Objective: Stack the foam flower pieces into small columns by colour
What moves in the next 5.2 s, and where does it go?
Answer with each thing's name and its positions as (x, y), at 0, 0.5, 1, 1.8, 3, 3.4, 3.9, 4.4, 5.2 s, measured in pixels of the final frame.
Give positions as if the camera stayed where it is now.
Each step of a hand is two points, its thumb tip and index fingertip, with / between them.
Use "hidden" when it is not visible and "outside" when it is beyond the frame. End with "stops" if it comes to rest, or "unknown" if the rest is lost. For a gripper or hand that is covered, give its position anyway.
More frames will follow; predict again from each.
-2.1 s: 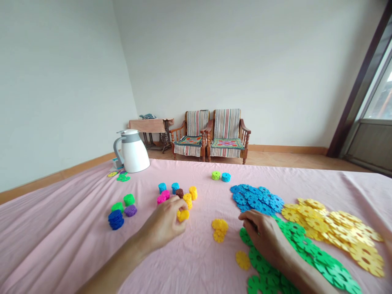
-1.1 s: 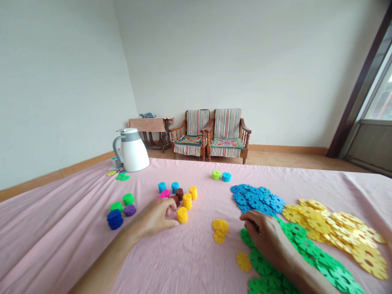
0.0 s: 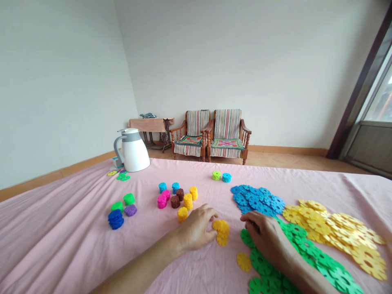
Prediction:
small yellow flower piece: (217, 225) (214, 230) (199, 208) (183, 211) (184, 211) (184, 211) hidden hidden hidden
small yellow flower piece: (224, 228) (224, 228) (224, 228) (224, 228) (215, 230) (214, 233) (186, 206) (184, 209) (184, 210)
left hand: (214, 232)/(220, 225) (215, 238)/(220, 228) (198, 216)/(202, 211) (183, 214)/(188, 209) (215, 232)/(217, 233) (212, 239)/(216, 232) (186, 211)/(189, 207) (188, 209)/(190, 208) (220, 237)/(223, 227)

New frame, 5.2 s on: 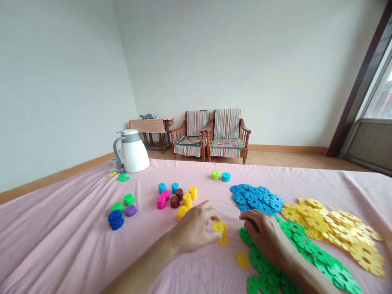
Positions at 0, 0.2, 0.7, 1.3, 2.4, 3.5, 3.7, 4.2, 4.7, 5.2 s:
small yellow flower piece: (218, 228) (190, 207) (182, 209) (182, 209) hidden hidden hidden hidden hidden hidden
small yellow flower piece: (224, 227) (224, 227) (224, 227) hidden (182, 209) (182, 209) (182, 209) hidden hidden hidden
small yellow flower piece: (223, 240) (223, 240) (223, 240) (223, 240) (223, 240) (225, 248) (219, 240) (181, 202) (182, 209) (182, 210)
left hand: (219, 236)/(221, 226) (194, 211)/(195, 206) (182, 214)/(185, 208) unknown
right hand: (247, 220)/(238, 221) (248, 220)/(239, 221) (247, 220)/(239, 222) (247, 221)/(239, 222) (248, 220)/(239, 221) (247, 220)/(238, 221) (247, 217)/(239, 218) (227, 214)/(220, 215) (204, 206)/(197, 205) (199, 215)/(193, 219)

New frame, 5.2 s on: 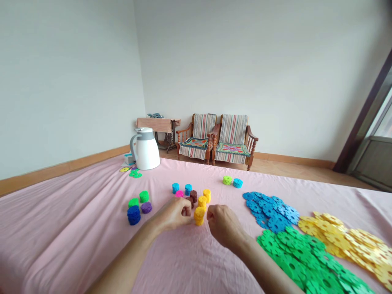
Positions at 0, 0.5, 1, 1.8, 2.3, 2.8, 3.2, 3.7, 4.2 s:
left hand: (196, 220)/(187, 221) (197, 223)/(190, 223) (195, 225)/(190, 225) (198, 224)/(191, 224) (198, 219)/(190, 219) (199, 220)/(191, 219) (199, 219)/(194, 214) (202, 225)/(204, 209) (201, 223)/(203, 212)
right hand: (216, 217)/(210, 221) (212, 217)/(208, 223) (215, 218)/(210, 223) (213, 220)/(207, 221) (209, 215)/(204, 219) (210, 217)/(205, 222) (210, 215)/(202, 212) (214, 216)/(205, 210) (220, 213)/(214, 208)

